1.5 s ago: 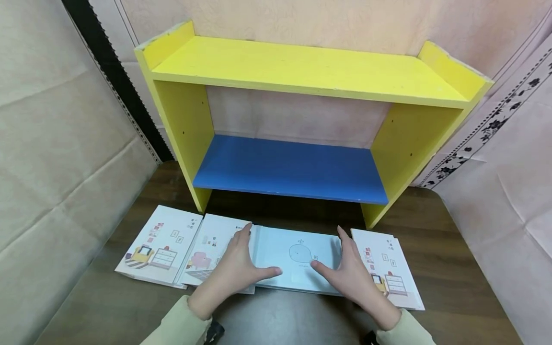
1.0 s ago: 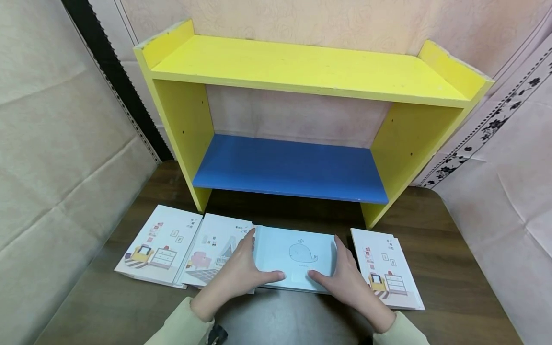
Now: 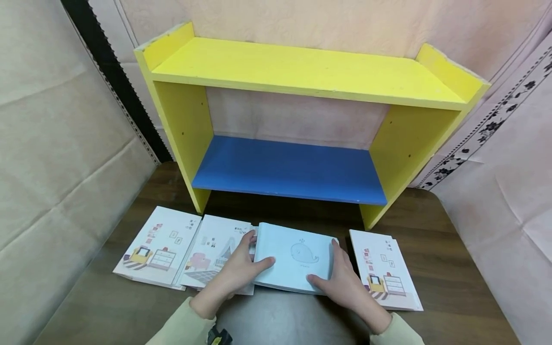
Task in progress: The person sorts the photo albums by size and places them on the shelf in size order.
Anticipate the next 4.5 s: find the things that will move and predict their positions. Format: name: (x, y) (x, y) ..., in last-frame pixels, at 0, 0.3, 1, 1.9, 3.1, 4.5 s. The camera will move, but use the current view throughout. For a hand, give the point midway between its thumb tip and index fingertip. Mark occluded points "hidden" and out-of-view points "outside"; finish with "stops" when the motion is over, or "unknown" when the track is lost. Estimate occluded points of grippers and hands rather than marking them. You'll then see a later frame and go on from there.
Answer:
light blue whale album stack: (296, 259) (296, 260) (289, 256) (285, 245) (307, 178) (318, 102)
left hand: (263, 243) (268, 245) (255, 239) (240, 230) (251, 192) (247, 117)
right hand: (319, 256) (317, 256) (326, 245) (320, 248) (353, 199) (374, 128)

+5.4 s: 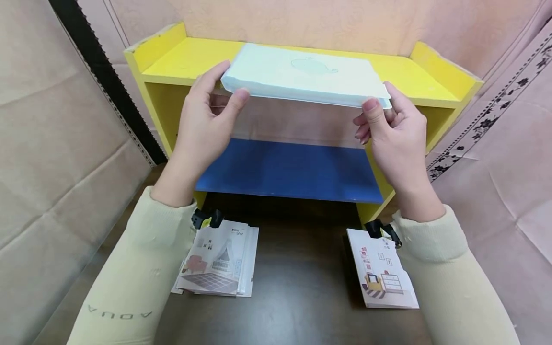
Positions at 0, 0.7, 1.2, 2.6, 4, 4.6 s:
left hand: (237, 77) (241, 69) (231, 113) (205, 229) (207, 244) (210, 242)
right hand: (361, 91) (372, 85) (353, 128) (263, 240) (252, 256) (249, 257)

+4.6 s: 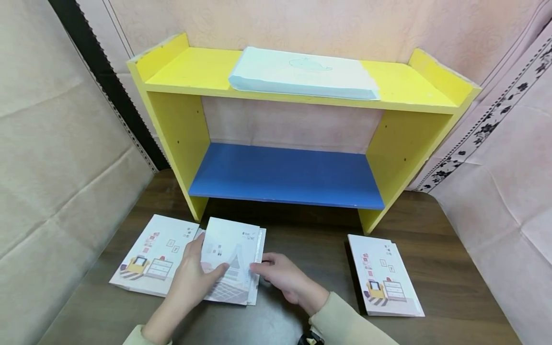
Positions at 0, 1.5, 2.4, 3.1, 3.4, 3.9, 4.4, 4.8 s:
white album stack with tower cover: (231, 261) (251, 221) (254, 210) (251, 201) (243, 196) (227, 183) (221, 175) (222, 170)
left hand: (212, 248) (225, 237) (232, 224) (227, 213) (220, 207) (204, 200) (199, 194) (200, 192)
right hand: (251, 262) (274, 225) (276, 221) (270, 220) (262, 217) (246, 206) (239, 202) (240, 202)

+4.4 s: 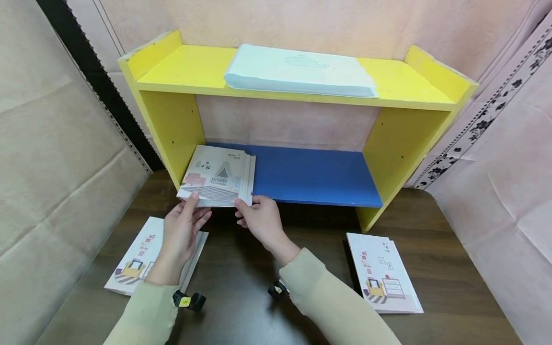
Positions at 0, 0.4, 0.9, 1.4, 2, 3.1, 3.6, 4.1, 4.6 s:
white album stack with furniture cover: (383, 272) (383, 272) (383, 272) (383, 272) (383, 272) (383, 272) (377, 273) (373, 274) (368, 275)
left hand: (196, 195) (196, 193) (198, 191) (209, 200) (258, 237) (322, 269) (343, 278) (345, 279) (347, 281)
right hand: (237, 203) (238, 202) (240, 202) (248, 209) (329, 241) (382, 256) (389, 258) (386, 261) (385, 262)

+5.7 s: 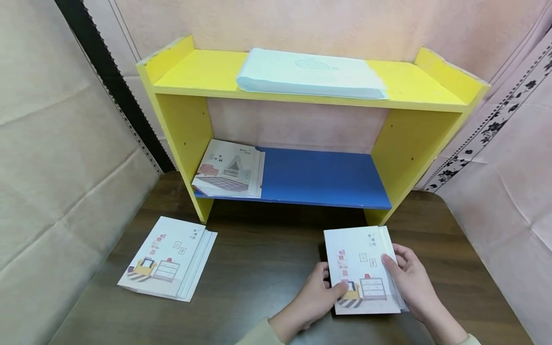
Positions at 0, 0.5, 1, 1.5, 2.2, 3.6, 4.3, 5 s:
white album stack with furniture cover: (362, 270) (351, 258) (334, 247) (315, 230) (309, 217) (287, 189) (284, 178) (282, 171)
left hand: (341, 274) (334, 262) (315, 248) (297, 232) (295, 231) (268, 206) (266, 200) (265, 198)
right hand: (384, 248) (374, 238) (355, 238) (337, 254) (332, 245) (307, 215) (303, 207) (305, 206)

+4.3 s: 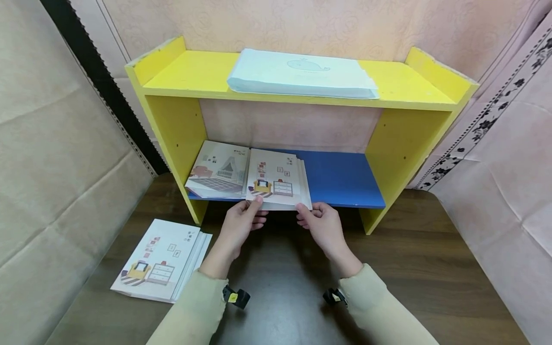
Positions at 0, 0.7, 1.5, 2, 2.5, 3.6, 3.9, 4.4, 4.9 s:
white album stack with furniture cover: (160, 261) (160, 261) (160, 261) (160, 261) (160, 261) (166, 261) (172, 264) (179, 266) (199, 265)
left hand: (260, 201) (259, 198) (254, 208) (232, 227) (197, 235) (156, 245) (159, 248) (166, 253) (182, 254)
right hand: (297, 207) (300, 206) (287, 216) (268, 228) (241, 242) (207, 259) (205, 261) (204, 264) (214, 255)

